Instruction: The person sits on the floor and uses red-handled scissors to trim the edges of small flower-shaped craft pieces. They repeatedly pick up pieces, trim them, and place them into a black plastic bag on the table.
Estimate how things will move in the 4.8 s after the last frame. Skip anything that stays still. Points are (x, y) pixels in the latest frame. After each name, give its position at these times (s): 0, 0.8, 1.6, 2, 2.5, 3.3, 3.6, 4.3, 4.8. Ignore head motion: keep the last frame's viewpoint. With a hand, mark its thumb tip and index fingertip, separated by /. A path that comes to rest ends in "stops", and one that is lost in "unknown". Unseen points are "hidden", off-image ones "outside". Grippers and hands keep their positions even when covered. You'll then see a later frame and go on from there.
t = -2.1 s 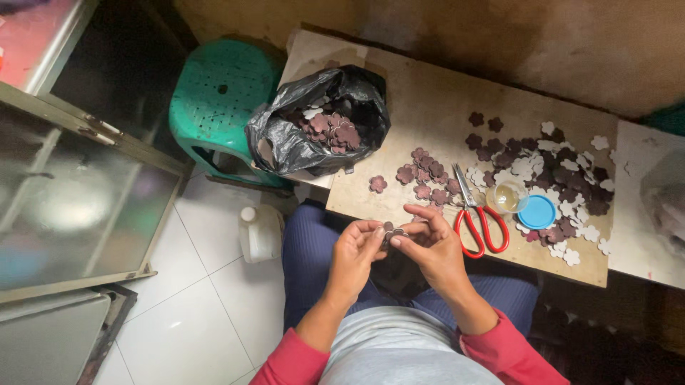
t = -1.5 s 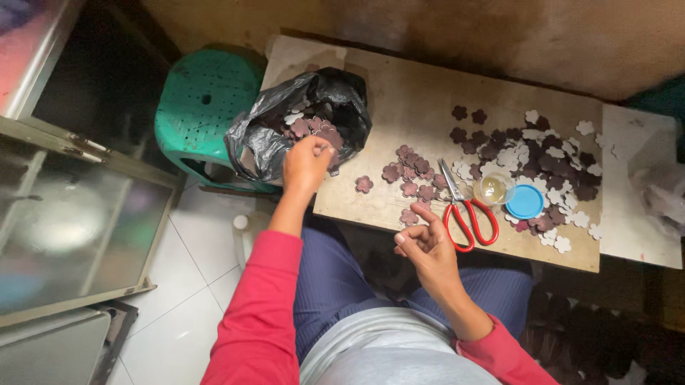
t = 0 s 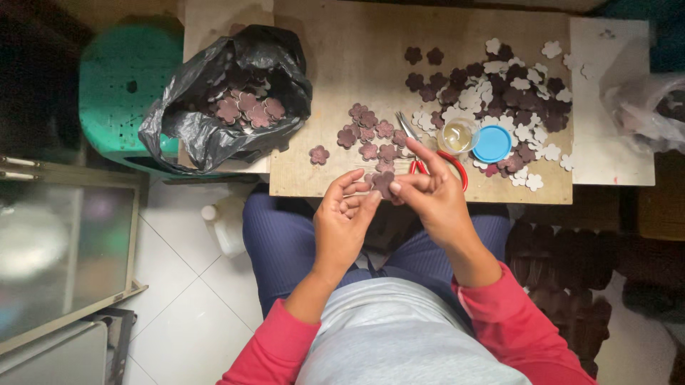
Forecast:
brown flower-shaped craft piece: (383, 183) (397, 226) (396, 233) (393, 230) (382, 231) (330, 233) (331, 220) (342, 236) hidden
brown flower-shaped craft piece: (346, 138) (346, 138) (346, 138) (346, 138) (346, 138) (351, 136) (363, 208) (375, 220) (369, 216)
left hand: (374, 197)/(362, 175) (387, 231)/(388, 226) (395, 244)/(389, 223) (390, 240)/(390, 220) (388, 239)/(381, 225) (324, 219)/(330, 207) (351, 214)/(346, 198) (366, 219)/(367, 218) (361, 217)/(360, 214)
right hand: (396, 188)/(408, 143) (402, 237)/(406, 183) (407, 231)/(415, 184) (402, 237)/(409, 194) (389, 228)/(395, 186) (351, 147)/(355, 97) (373, 208)/(379, 150) (376, 233)/(383, 177) (387, 241)/(409, 162)

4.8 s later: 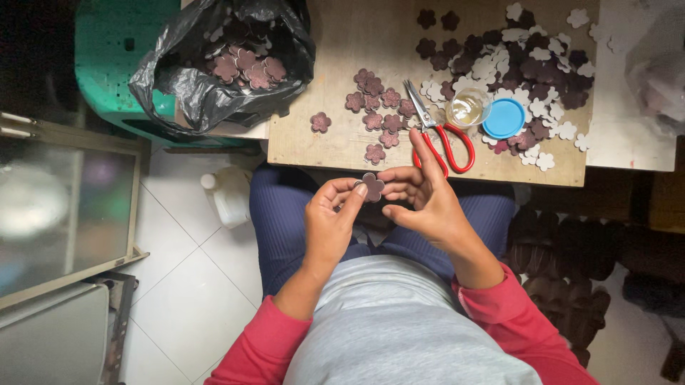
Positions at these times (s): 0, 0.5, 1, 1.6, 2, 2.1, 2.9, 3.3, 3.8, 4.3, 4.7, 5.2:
brown flower-shaped craft piece: hidden hidden hidden hidden (360, 211) (359, 204) (371, 201) (373, 188) (304, 101) hidden hidden hidden
brown flower-shaped craft piece: (370, 187) (378, 189) (385, 187) (374, 184) (388, 182) (390, 183) (377, 200) (374, 186) (304, 99) hidden hidden hidden
brown flower-shaped craft piece: (354, 102) (354, 102) (354, 102) (354, 102) (354, 102) (354, 102) (354, 102) (354, 102) (354, 102) (354, 102) (367, 93) (404, 168)
left hand: (362, 189)/(361, 185) (373, 196)/(374, 194) (380, 200)/(380, 204) (370, 194)/(370, 201) (355, 185)/(367, 182) (344, 182)/(357, 175) (370, 200)/(362, 164) (371, 192)/(339, 154) (301, 95)/(284, 86) (315, 100)/(284, 70) (349, 157)/(338, 133) (394, 165)/(393, 160)
right hand: (388, 214)/(415, 133) (390, 199)/(415, 135) (396, 190)/(416, 138) (403, 189)/(409, 141) (395, 185)/(410, 142) (395, 184)/(412, 141) (382, 206)/(387, 157) (383, 196)/(395, 148) (395, 164)/(398, 135) (355, 94)/(357, 45) (354, 105)/(361, 47) (435, 159)/(442, 125)

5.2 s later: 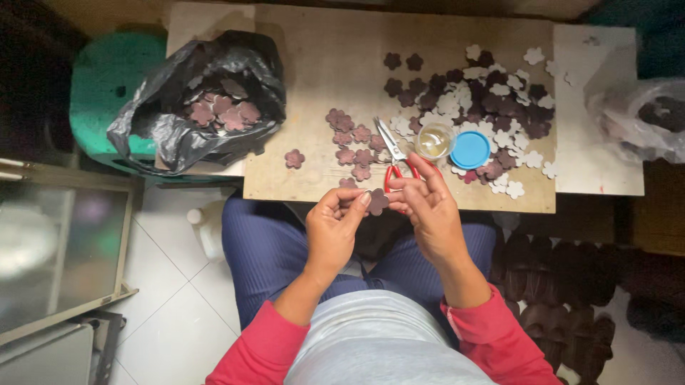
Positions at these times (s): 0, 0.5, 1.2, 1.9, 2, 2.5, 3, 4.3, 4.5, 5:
red-handled scissors: (399, 159) (399, 159) (399, 159) (399, 159) (399, 159) (399, 159) (399, 159) (406, 156) (405, 157) (415, 171)
brown flower-shaped craft piece: (376, 201) (431, 207) (417, 218) (358, 220) (355, 218) (357, 222) (323, 206) (311, 213) (308, 213) (315, 214)
left hand: (366, 198)/(366, 194) (419, 206)/(417, 201) (411, 212)/(404, 201) (352, 230)/(343, 209) (348, 228)/(339, 209) (321, 215)/(321, 207) (321, 213)/(312, 201) (310, 218)/(302, 204) (308, 217)/(300, 201) (315, 216)/(307, 205)
right hand: (404, 193)/(412, 159) (436, 220)/(462, 173) (454, 227)/(464, 190) (391, 208)/(397, 177) (391, 208)/(396, 177) (367, 223)/(386, 180) (378, 207)/(390, 177) (412, 189)/(427, 163) (414, 187)/(425, 164) (412, 196)/(433, 181)

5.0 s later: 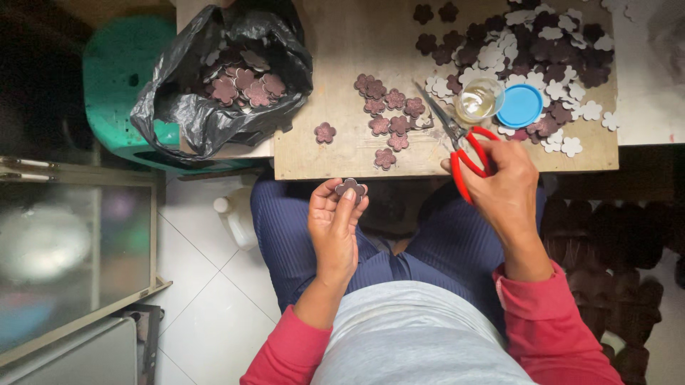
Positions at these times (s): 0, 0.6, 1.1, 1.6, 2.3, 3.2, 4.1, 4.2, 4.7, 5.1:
red-handled scissors: (457, 135) (408, 226) (410, 229) (407, 229) (412, 232) (420, 231) stops
brown flower-shaped craft piece: (350, 190) (365, 192) (366, 192) (368, 191) (369, 191) (369, 195) (381, 199) stops
left hand: (351, 192)/(340, 181) (362, 197)/(348, 187) (367, 196)/(348, 180) (371, 196)/(350, 181) (372, 197)/(353, 181) (370, 198)/(359, 181) (381, 202)/(373, 184) stops
right hand: (454, 163)/(477, 144) (408, 254)/(404, 253) (413, 256)/(412, 259) (405, 255)/(411, 261) (407, 253)/(416, 262) (424, 248)/(406, 254) (413, 252)/(421, 260) stops

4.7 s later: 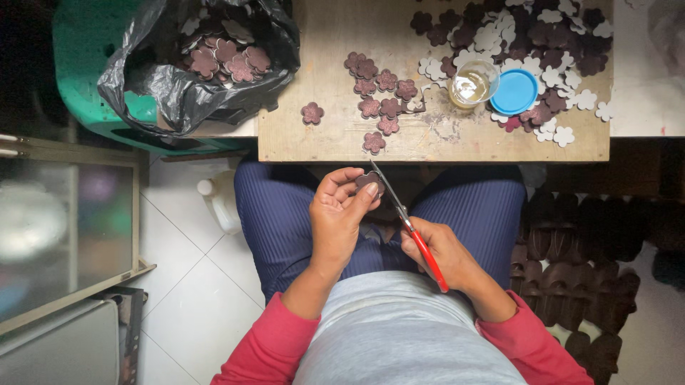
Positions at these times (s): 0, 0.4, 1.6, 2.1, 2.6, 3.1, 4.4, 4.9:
left hand: (371, 188)/(361, 172) (370, 189)/(361, 172) (364, 189)/(362, 169) (366, 190)/(363, 172) (367, 191)/(360, 172) (374, 196)/(369, 174) (374, 202)/(371, 183) (374, 201)/(367, 176)
right hand: (400, 241)/(409, 246) (402, 241)/(412, 248) (409, 236)/(412, 242) (404, 239)/(412, 246) (406, 238)/(416, 243) (401, 249)/(399, 232) (392, 246)/(425, 213) (394, 247)/(426, 219)

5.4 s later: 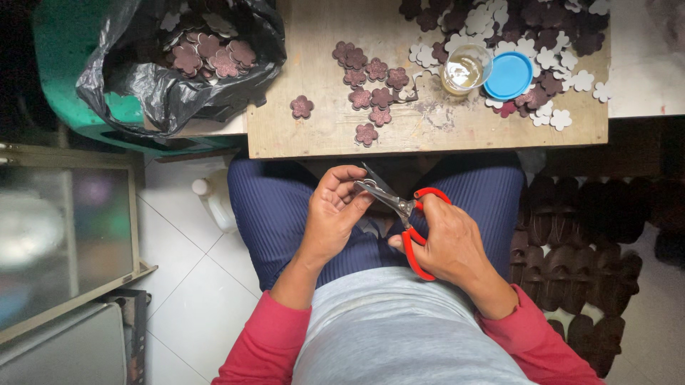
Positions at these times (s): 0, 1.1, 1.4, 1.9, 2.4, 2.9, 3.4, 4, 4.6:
red-handled scissors: (407, 209) (404, 214) (403, 215) (412, 197) (398, 191) (397, 192) (402, 184) (458, 126) (452, 111)
brown flower-shaped craft piece: (365, 187) (360, 189) (358, 188) (329, 164) (333, 162) (325, 158) (314, 141) hidden hidden
left hand: (371, 198)/(363, 174) (363, 197)/(355, 170) (362, 196)/(353, 168) (330, 167)/(320, 151) (330, 163)/(322, 152) (321, 159)/(309, 144) (310, 142)/(304, 124) (353, 99)/(349, 83) (387, 109)/(375, 84)
right hand: (391, 242)/(420, 206) (394, 244)/(419, 213) (393, 246)/(416, 213) (408, 223)/(427, 224) (394, 218)/(405, 209) (394, 217)/(398, 210) (399, 210)/(396, 205) (454, 147)/(481, 125) (455, 137)/(477, 105)

